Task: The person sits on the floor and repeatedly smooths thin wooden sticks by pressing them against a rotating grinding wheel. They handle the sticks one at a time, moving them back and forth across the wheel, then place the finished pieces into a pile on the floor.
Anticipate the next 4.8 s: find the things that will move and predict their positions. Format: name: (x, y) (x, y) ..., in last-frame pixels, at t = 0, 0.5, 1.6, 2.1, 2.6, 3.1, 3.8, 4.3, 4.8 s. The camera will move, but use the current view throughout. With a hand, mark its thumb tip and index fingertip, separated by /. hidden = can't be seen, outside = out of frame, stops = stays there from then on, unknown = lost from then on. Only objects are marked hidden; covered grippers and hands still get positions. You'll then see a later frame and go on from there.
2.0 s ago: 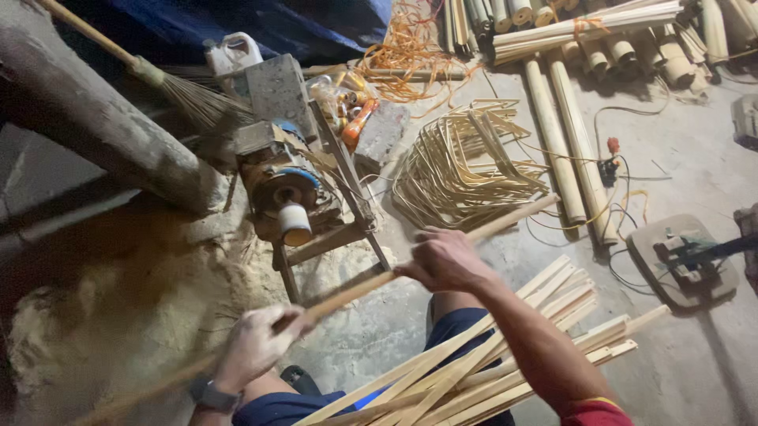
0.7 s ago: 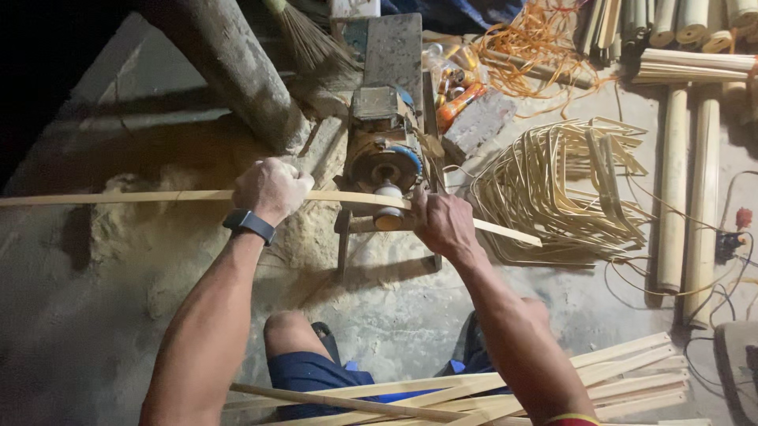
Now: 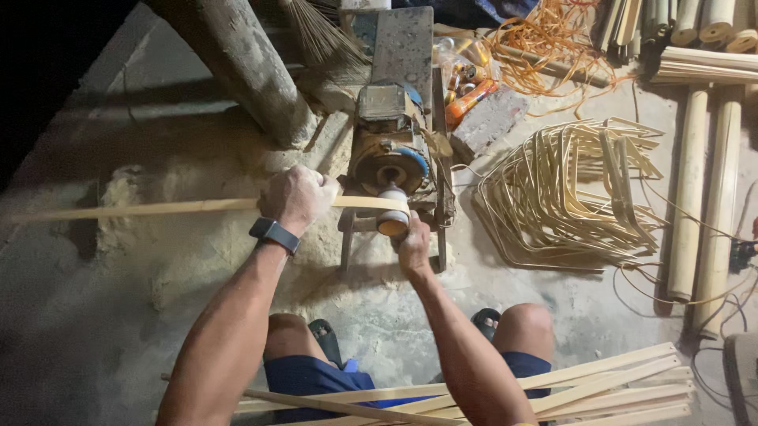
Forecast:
thin bamboo strip: (243, 205) (314, 224) (249, 225) (313, 197) (293, 188) (287, 189) (303, 198) (347, 244) (376, 284)
left hand: (332, 180)/(327, 194) (342, 198)/(338, 216) (276, 223)/(296, 252) (336, 182)/(318, 185) (314, 164)/(306, 178) (322, 165)/(319, 177) (347, 170)/(339, 183) (365, 215)/(363, 221) (387, 259)/(391, 260)
right hand: (414, 214)/(393, 227) (402, 217)/(385, 215) (451, 269)/(481, 231) (458, 217)/(463, 226) (427, 192)/(437, 220) (435, 199)/(428, 224) (405, 219)/(390, 223) (416, 215)/(396, 219) (423, 235)/(412, 260)

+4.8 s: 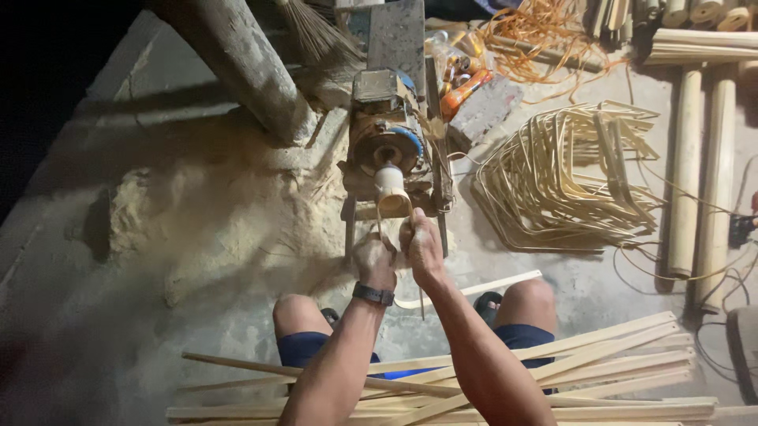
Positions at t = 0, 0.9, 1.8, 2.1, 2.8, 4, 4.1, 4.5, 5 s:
thin bamboo strip: hidden (413, 359) (355, 201) (301, 176) (269, 172) (354, 229) (360, 235) (382, 268) (256, 167)
left hand: (390, 240)/(394, 241) (398, 353)/(395, 353) (362, 189)/(348, 197) (348, 151)/(331, 169) (342, 154)/(335, 163) (380, 203)/(375, 199) (380, 205)/(380, 204) (367, 225)/(375, 225) (225, 187)/(249, 188)
right hand: (422, 212)/(412, 236) (553, 226)/(558, 224) (474, 184)/(477, 204) (452, 174)/(457, 196) (431, 180)/(432, 204) (416, 199)/(396, 204) (419, 199)/(399, 217) (452, 205)/(429, 220) (456, 219)/(460, 227)

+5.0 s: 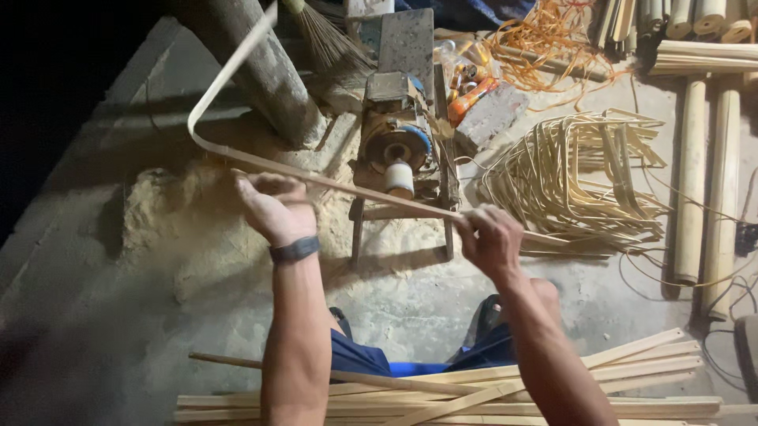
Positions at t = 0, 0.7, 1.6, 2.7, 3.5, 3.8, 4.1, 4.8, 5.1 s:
thin bamboo strip: (267, 164) (319, 174) (318, 184) (372, 265) (581, 180) hidden hidden hidden hidden
bundle of straight bamboo strips: (438, 396) (438, 396) (438, 396) (438, 396) (438, 396) (475, 400) (472, 401) (451, 336) (434, 364)
left hand: (237, 182)/(260, 183) (352, 151)/(343, 162) (364, 155)/(356, 163) (366, 213)/(378, 224) (429, 379)/(418, 369) outside/(404, 398) outside/(402, 393) (412, 350)/(412, 321) (399, 359)/(403, 339)
right hand: (458, 215)/(462, 223) (456, 182)/(461, 206) (413, 217)/(405, 233) (419, 231)/(409, 251) (622, 193)/(637, 207) (543, 299)/(544, 276) outside/(578, 351) (544, 329)/(557, 274) (551, 358)/(554, 338)

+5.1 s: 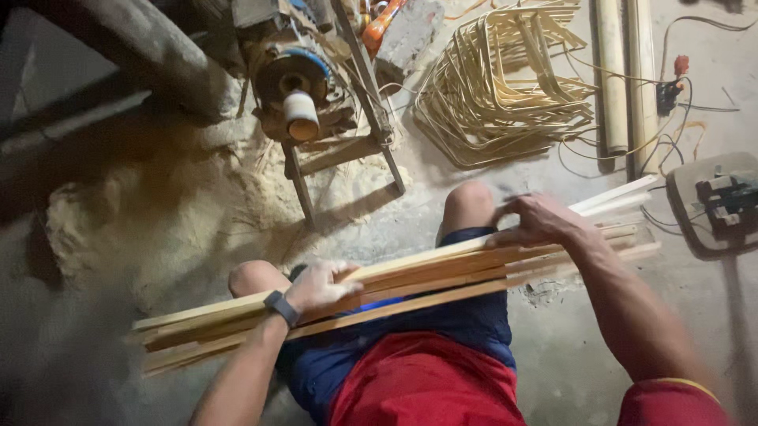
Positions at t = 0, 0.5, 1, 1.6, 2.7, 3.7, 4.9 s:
thin bamboo strip: hidden (389, 257) (334, 237) (258, 165) (177, 165) (323, 216) (230, 143)
left hand: (359, 287)/(360, 270) (336, 272)/(335, 268) (306, 263)/(303, 245) (268, 148)/(263, 163) (252, 113)/(250, 124) (311, 168)/(324, 177) (249, 109)/(241, 129)
right hand: (493, 245)/(494, 228) (464, 236)/(456, 243) (432, 202)/(433, 206) (390, 117)/(401, 132) (345, 143)/(351, 156) (339, 168)/(339, 179) (372, 103)/(407, 125)

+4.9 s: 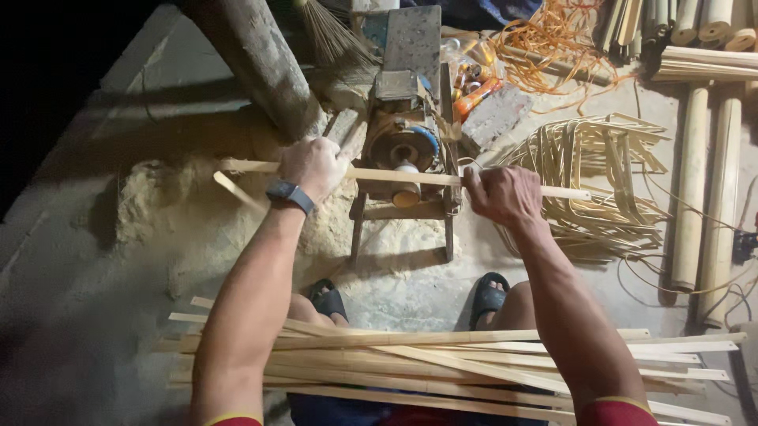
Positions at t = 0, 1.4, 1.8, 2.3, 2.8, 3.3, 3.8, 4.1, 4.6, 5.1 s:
thin bamboo strip: (326, 170) (325, 197) (355, 221) (386, 256) (567, 198) hidden hidden hidden hidden hidden
thin bamboo strip: hidden hidden hidden hidden hidden (396, 295) (307, 185) (290, 168) (276, 175) (290, 192)
left hand: (355, 146)/(339, 160) (362, 156)/(353, 169) (373, 182)/(375, 197) (388, 212)/(396, 217) (432, 294)/(419, 278) (382, 298)/(385, 298) (380, 166)/(361, 181) (356, 151)/(338, 161) (355, 154)/(347, 162) (367, 155)/(356, 170)
right hand: (467, 172)/(493, 201) (404, 219)/(399, 235) (404, 220)/(402, 237) (441, 228)/(430, 246) (587, 207)/(611, 220) (524, 278)/(525, 273) (468, 187)/(475, 203) (454, 171)/(466, 201) (453, 191)/(446, 217) (406, 212)/(402, 229)

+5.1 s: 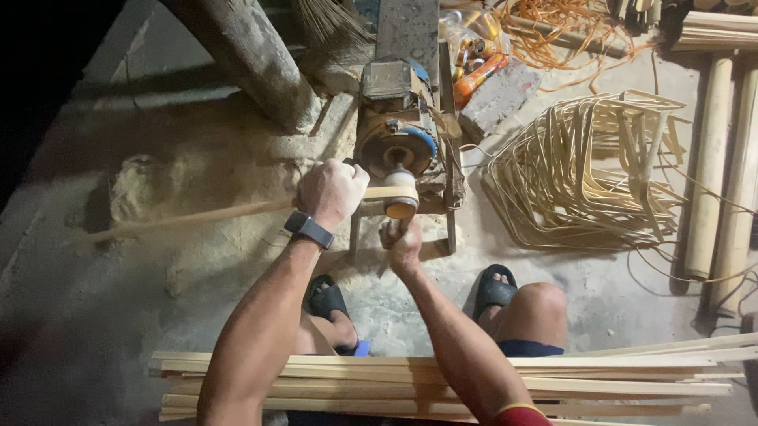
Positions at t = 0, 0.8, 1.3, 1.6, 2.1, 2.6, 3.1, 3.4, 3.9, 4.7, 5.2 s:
thin bamboo strip: (278, 205) (375, 266) (233, 237) (285, 206) (297, 190) (297, 190) (321, 200) (342, 228) (375, 274) (675, 162) (696, 172)
thin bamboo strip: hidden hidden hidden hidden hidden hidden hidden hidden hidden (424, 368) (383, 260)
left hand: (358, 165)/(347, 180) (377, 221)/(381, 229) (220, 205)/(243, 227) (277, 200)/(272, 196) (323, 166)/(317, 178) (340, 165)/(334, 174) (355, 171)/(348, 186) (362, 191)/(363, 208) (373, 227)/(381, 234) (407, 368)/(402, 363) (361, 272)/(356, 252)
right hand: (403, 218)/(400, 237) (422, 230)/(407, 255) (448, 268)/(453, 248) (462, 219)/(475, 223) (467, 191)/(474, 219) (448, 215)/(440, 232) (396, 228)/(394, 244) (404, 226)/(400, 243) (422, 250)/(413, 266) (606, 220)/(633, 209) (533, 251)/(536, 261)

